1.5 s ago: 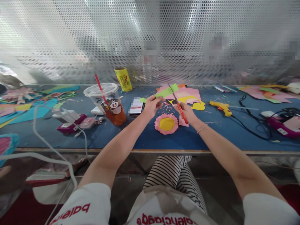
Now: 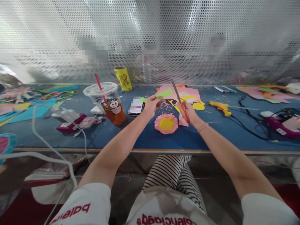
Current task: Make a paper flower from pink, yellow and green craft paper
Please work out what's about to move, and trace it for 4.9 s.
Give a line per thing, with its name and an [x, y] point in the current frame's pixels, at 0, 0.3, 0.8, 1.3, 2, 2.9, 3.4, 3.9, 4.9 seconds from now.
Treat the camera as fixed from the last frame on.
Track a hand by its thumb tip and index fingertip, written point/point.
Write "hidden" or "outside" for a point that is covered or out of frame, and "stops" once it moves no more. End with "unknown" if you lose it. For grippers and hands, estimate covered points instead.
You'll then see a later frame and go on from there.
orange and yellow scissors: [181, 103] [178, 106] [176, 106] [176, 107] [175, 106] [188, 100] [194, 110] [199, 109] [199, 109]
narrow green paper strip: [164, 94] [161, 91] [165, 93] [167, 94] [167, 96] [161, 98] [156, 105] hidden hidden
small green paper scrap: hidden hidden hidden hidden hidden [176, 113] [176, 113] [176, 114] [173, 104]
left hand: [164, 98]/[161, 99] [160, 96]/[159, 96] [164, 97]/[162, 99] [165, 98]/[164, 101] [166, 99]/[164, 103] [162, 101]/[161, 99] [153, 108]/[155, 107] [166, 108]/[168, 110] [171, 105]/[170, 106]
right hand: [176, 104]/[180, 109] [173, 108]/[176, 108] [172, 109]/[176, 111] [172, 110]/[175, 110] [171, 110]/[176, 112] [183, 100]/[187, 104] [190, 107]/[195, 106] [176, 116]/[175, 118] [174, 106]/[172, 103]

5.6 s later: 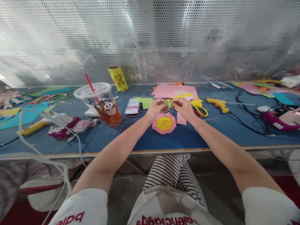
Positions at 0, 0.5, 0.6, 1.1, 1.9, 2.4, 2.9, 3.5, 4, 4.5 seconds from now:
green paper sheet: [145, 102] [145, 102] [145, 102] [150, 102] [152, 103] [157, 104] [154, 103] [154, 103] [154, 104] [160, 104]
narrow green paper strip: hidden [153, 109] [153, 109] [153, 109] [153, 109] [153, 109] [155, 108] [156, 108] [153, 109] [175, 97]
small green paper scrap: [170, 104] [176, 106] [176, 107] [177, 108] [179, 111] hidden hidden hidden hidden hidden
left hand: [169, 104]/[167, 104] [149, 105]/[149, 101] [150, 107]/[149, 104] [147, 106]/[147, 103] [143, 102]/[147, 98] [154, 105]/[153, 100] unknown
right hand: [172, 104]/[170, 102] [180, 105]/[175, 102] [180, 106]/[176, 103] [182, 109]/[177, 104] [182, 110]/[177, 109] [177, 104]/[175, 105] [172, 104]/[169, 104] [163, 106]/[162, 104] [162, 113]/[161, 112] [180, 100]/[178, 97]

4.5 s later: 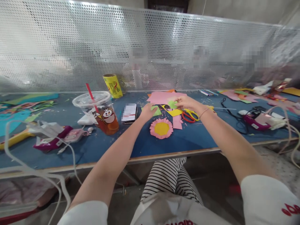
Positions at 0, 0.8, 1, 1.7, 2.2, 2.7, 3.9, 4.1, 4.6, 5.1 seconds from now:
orange and yellow scissors: [187, 114] [187, 114] [187, 114] [186, 103] [188, 100] [190, 101] [171, 112] stops
green paper sheet: [156, 111] [153, 110] [154, 110] [156, 105] [167, 105] [163, 103] [150, 93] stops
narrow green paper strip: [172, 104] [203, 115] [205, 119] stops
left hand: [156, 108]/[155, 106] [152, 113]/[148, 112] [152, 113]/[151, 112] [150, 107]/[153, 105] [162, 107]/[160, 104] [165, 110]/[161, 111] [155, 100]/[151, 105] [156, 100]/[151, 105] [156, 100]/[152, 105] [158, 100]/[152, 105]
right hand: [175, 106]/[173, 103] [206, 115]/[203, 116] [204, 116]/[206, 116] [183, 106]/[186, 108] [170, 105]/[177, 105] [172, 105]/[179, 104] [164, 115]/[168, 114] [164, 114]/[168, 114] [163, 114]/[168, 116] [163, 114]/[169, 117]

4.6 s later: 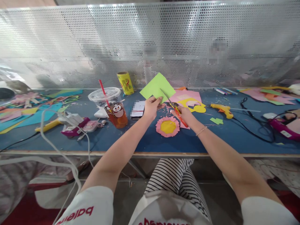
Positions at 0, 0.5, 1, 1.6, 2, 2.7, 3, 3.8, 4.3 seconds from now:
orange and yellow scissors: [176, 110] [177, 110] [176, 109] [175, 110] [175, 110] [178, 110] [178, 109] [185, 107] [185, 106]
green paper sheet: [158, 88] [159, 88] [161, 91] [162, 92] [163, 93] [167, 96] [168, 99] hidden hidden
left hand: [164, 97]/[159, 101] [166, 97]/[160, 102] [167, 99]/[163, 103] [165, 98]/[160, 103] [167, 99]/[162, 104] [171, 103]/[165, 108] [173, 105]/[167, 109] [163, 107]/[161, 109] [166, 109]/[166, 111]
right hand: [171, 112]/[176, 115] [170, 111]/[177, 115] [170, 109]/[179, 115] [170, 110]/[175, 115] [170, 109]/[178, 115] [174, 108]/[175, 115] [174, 107]/[176, 113] [182, 116]/[186, 110] [186, 112]/[187, 109]

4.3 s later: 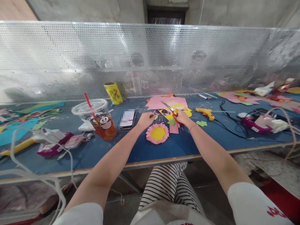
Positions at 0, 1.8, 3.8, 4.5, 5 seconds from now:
orange and yellow scissors: [173, 113] hidden [174, 123] [180, 123] [180, 123]
green paper rectangle: [172, 122] [156, 102] [159, 112] [161, 115] [161, 114]
left hand: [156, 117]/[155, 119] [151, 108]/[149, 110] [158, 114]/[155, 114] stops

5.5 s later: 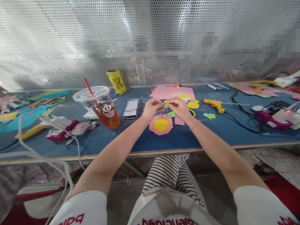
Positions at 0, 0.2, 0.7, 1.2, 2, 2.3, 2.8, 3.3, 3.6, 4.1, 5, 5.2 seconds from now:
left hand: [165, 104]/[162, 104] [165, 104]/[162, 103] [165, 103]/[162, 103] [166, 104]/[163, 104] [165, 103]/[163, 104] [166, 105]/[165, 106] [168, 107]/[167, 108] [167, 107]/[165, 107] [164, 106]/[164, 105] [166, 108]/[166, 107] [167, 108]/[165, 106] [169, 109]/[167, 108]
right hand: [168, 105]/[166, 104] [167, 104]/[168, 100] [167, 104]/[168, 101] [168, 103]/[168, 101] [169, 102]/[169, 100] [169, 104]/[168, 101] [167, 106]/[167, 105] [175, 98]/[173, 97] [169, 108]/[165, 107] [169, 109]/[167, 109] [168, 107]/[171, 104] [169, 106]/[168, 103]

